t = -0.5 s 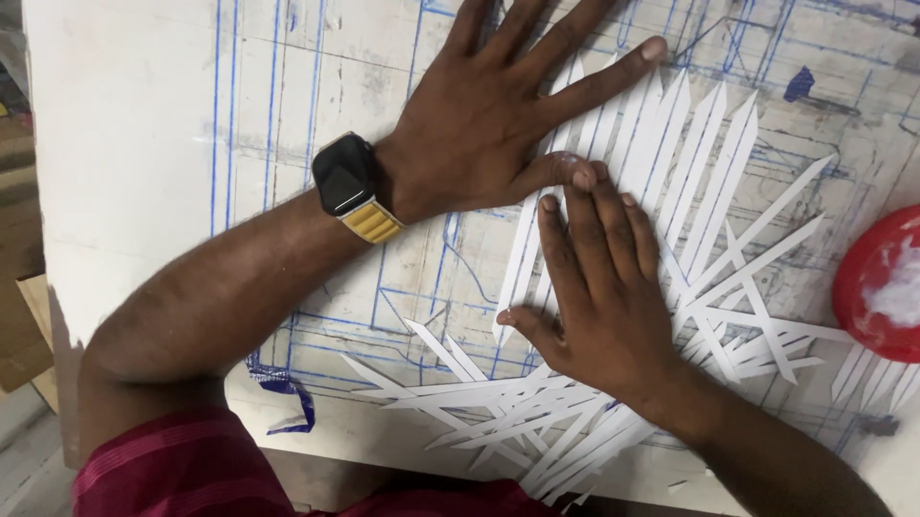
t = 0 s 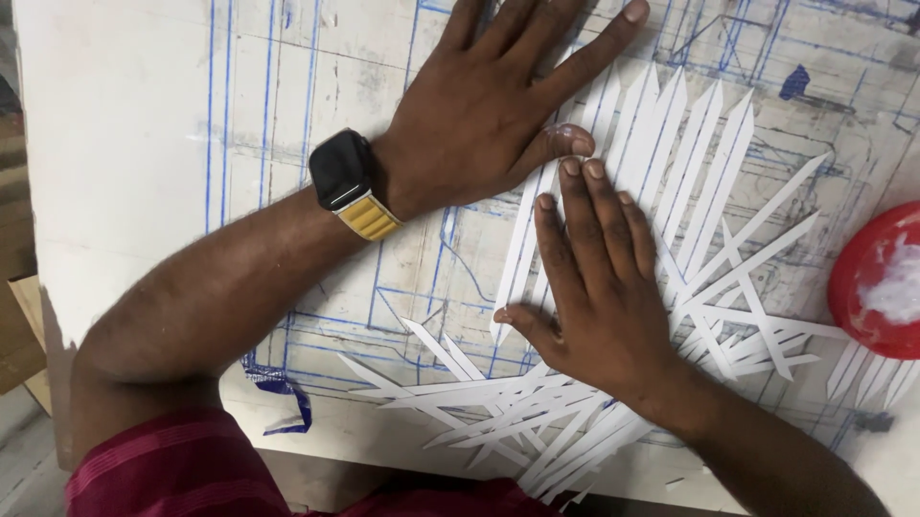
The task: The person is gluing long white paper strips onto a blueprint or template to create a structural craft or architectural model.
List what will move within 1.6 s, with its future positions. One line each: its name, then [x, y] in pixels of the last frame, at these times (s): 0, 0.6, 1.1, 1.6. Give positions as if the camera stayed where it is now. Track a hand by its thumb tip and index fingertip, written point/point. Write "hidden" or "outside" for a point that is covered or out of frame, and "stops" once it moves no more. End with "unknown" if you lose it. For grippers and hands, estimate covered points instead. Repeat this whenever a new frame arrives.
left hand: [597, 142]/[626, 19] [594, 138]/[618, 14] [595, 139]/[621, 8] [579, 120]/[596, 7]
right hand: [493, 313]/[544, 199] [493, 316]/[543, 203] [488, 326]/[543, 205] [513, 301]/[557, 203]

